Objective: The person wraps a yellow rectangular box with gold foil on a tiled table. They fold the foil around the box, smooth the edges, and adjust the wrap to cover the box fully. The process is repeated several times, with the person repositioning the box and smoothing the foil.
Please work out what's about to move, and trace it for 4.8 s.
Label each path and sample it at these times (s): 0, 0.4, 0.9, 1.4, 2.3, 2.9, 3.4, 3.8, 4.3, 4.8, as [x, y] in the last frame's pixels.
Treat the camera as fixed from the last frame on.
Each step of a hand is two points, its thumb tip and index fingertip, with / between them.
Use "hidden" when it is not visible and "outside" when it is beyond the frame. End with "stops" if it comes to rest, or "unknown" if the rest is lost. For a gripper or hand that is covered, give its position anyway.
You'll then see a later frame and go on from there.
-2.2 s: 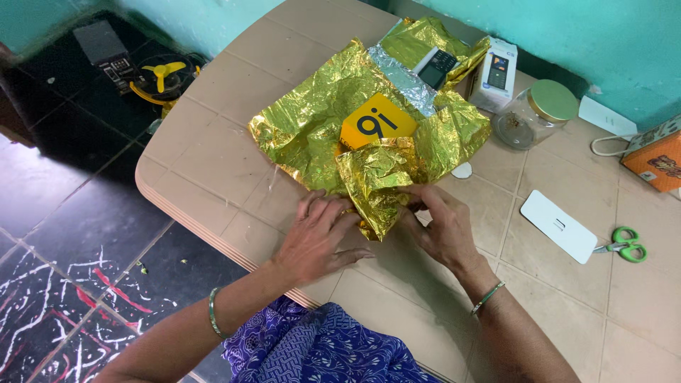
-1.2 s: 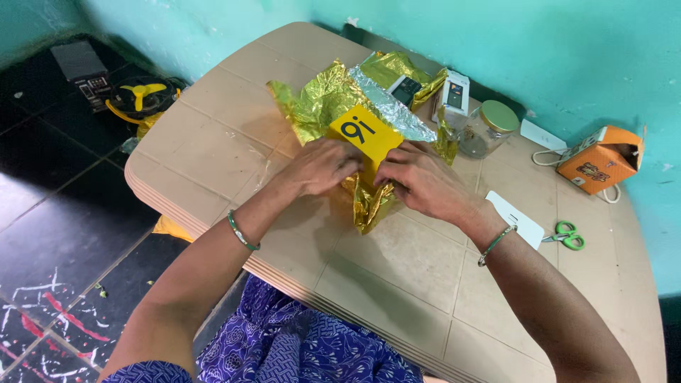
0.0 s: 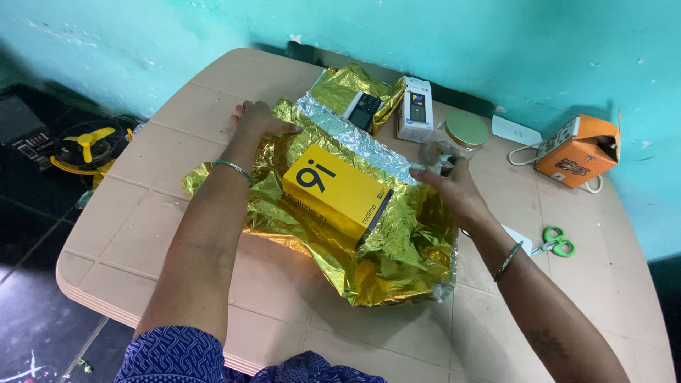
gold foil wrapping sheet: [335, 207] [341, 205] [348, 199] [352, 185] [350, 178] [353, 181] [349, 181] [343, 184] [349, 167] [350, 156]
left hand: [298, 134]/[264, 115] [296, 130]/[277, 104] [288, 120]/[269, 98] [298, 111]/[273, 84] [194, 171]/[187, 169] [200, 176]/[189, 171] [198, 189]/[184, 187] [204, 183]/[184, 168] [291, 168]/[284, 145] [300, 133]/[289, 126]
right hand: [419, 173]/[444, 154] [432, 212]/[436, 192] [438, 185]/[445, 173] [462, 169]/[490, 144] [442, 274]/[443, 265] [450, 282]/[450, 283] [443, 292]/[443, 290] [450, 285]/[454, 278] [479, 209]/[483, 206] [457, 185]/[457, 188]

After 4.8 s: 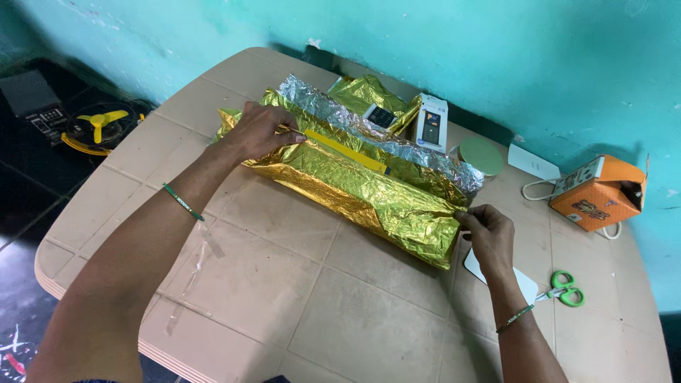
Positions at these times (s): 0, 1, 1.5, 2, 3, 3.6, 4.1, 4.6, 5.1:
gold foil wrapping sheet: [351, 170] [354, 169] [352, 166] [349, 169] [351, 170] [348, 175] [342, 177] [344, 176] [360, 201]
left hand: [301, 141]/[291, 133] [288, 113]/[266, 118] [333, 212]/[351, 162] [339, 208]/[353, 159] [329, 187]/[336, 139] [365, 197]/[362, 163] [383, 212]/[377, 171] [324, 206]/[306, 195] [328, 175]/[313, 171]
right hand: [461, 212]/[461, 214] [326, 210]/[352, 163] [323, 213]/[355, 164] [352, 216]/[396, 169] [346, 214]/[378, 168] [406, 168]/[415, 137] [403, 161]/[408, 143] [372, 156]/[379, 158] [373, 173]/[382, 188]

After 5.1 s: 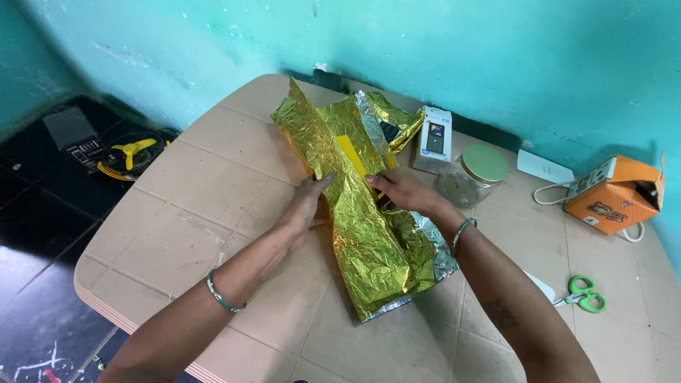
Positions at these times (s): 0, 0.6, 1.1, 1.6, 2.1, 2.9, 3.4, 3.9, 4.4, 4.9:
gold foil wrapping sheet: [362, 202] [360, 196] [346, 198] [340, 201] [347, 163] [350, 162] [347, 161] [344, 160] [338, 158] [346, 155]
left hand: [329, 177]/[317, 176] [329, 168]/[316, 166] [324, 155]/[322, 139] [314, 203]/[337, 201] [266, 176]/[265, 163] [258, 183]/[258, 177] [272, 187]/[271, 188] [282, 180]/[275, 156] [354, 226]/[364, 182] [360, 198]/[352, 154]
right hand: [373, 175]/[383, 189] [379, 185]/[379, 186] [399, 184]/[401, 179] [389, 228]/[378, 219] [405, 229]/[401, 214] [400, 220]/[400, 211] [413, 211]/[408, 212] [419, 206]/[410, 211] [440, 203]/[434, 207] [389, 214]/[394, 198]

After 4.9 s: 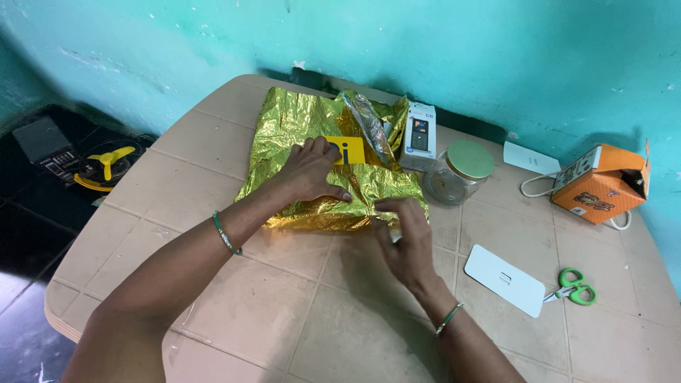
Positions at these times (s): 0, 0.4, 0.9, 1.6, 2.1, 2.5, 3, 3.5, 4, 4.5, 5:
left hand: [347, 204]/[337, 157] [344, 201]/[348, 161] [352, 185]/[354, 155] [359, 186]/[355, 165] [350, 237]/[354, 183] [343, 243]/[355, 184] [341, 244]/[358, 187] [340, 240]/[352, 195] [267, 207]/[250, 171] [259, 184]/[244, 185] [259, 186]/[252, 193]
right hand: [377, 221]/[381, 205] [348, 246]/[345, 224] [346, 250]/[346, 221] [342, 246]/[346, 215] [342, 243]/[351, 199] [378, 230]/[407, 198] [401, 233]/[407, 212] [311, 199]/[326, 165] [311, 211]/[330, 169] [307, 212]/[327, 168] [305, 211]/[324, 167]

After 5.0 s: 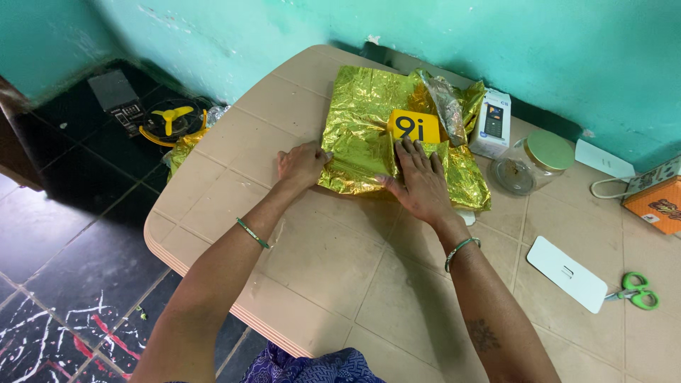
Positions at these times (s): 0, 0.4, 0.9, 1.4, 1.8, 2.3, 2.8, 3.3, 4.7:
gold foil wrapping sheet: [400, 136] [398, 139] [400, 136] [407, 137] [405, 141] [408, 139] [411, 138] [418, 136] [427, 139]
yellow 9i phone box: [414, 131] [414, 131] [414, 131] [414, 131] [414, 131] [414, 131] [414, 131] [414, 131] [439, 130]
left hand: [331, 154]/[321, 159] [320, 137]/[307, 141] [314, 176]/[330, 170] [319, 174]/[330, 166] [327, 170]/[340, 161] [326, 169]/[338, 159] [331, 169]/[344, 158] [375, 164]/[392, 156] [429, 182]/[441, 175]
right hand: [379, 179]/[400, 141] [376, 195]/[400, 140] [380, 197]/[399, 140] [380, 187]/[403, 141] [380, 191]/[401, 145] [380, 188]/[404, 142] [385, 184]/[402, 141] [397, 178]/[405, 148] [497, 170]/[494, 168]

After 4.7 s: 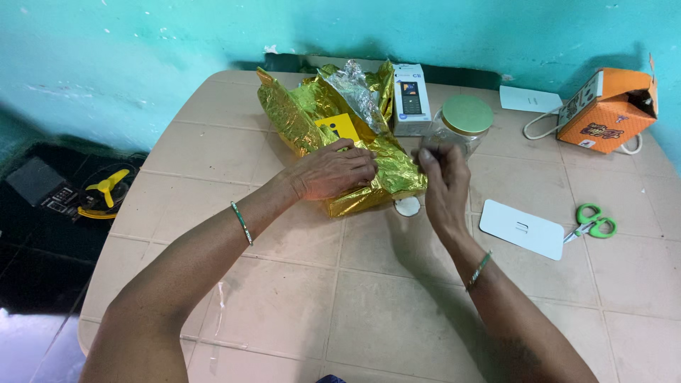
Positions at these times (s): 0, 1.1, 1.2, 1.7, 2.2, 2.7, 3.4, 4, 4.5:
gold foil wrapping sheet: [343, 144] [275, 174] [272, 175] [282, 182] [280, 180] [274, 177] [275, 180] [267, 182] [265, 182]
yellow 9i phone box: [340, 138] [293, 167] [293, 167] [293, 167] [293, 167] [293, 167] [293, 167] hidden hidden
left hand: [362, 185]/[371, 174] [357, 166]/[352, 160] [363, 168]/[364, 163] [348, 154]/[355, 155] [369, 172]/[346, 168] [365, 179]/[358, 183] [357, 157]/[352, 160] [314, 176]/[293, 177] [306, 177]/[295, 174]
right hand: [420, 154]/[418, 152] [318, 249]/[335, 196] [317, 251]/[334, 198] [317, 257]/[332, 202] [320, 253]/[331, 200] [324, 246]/[333, 198] [321, 237]/[344, 191] stops

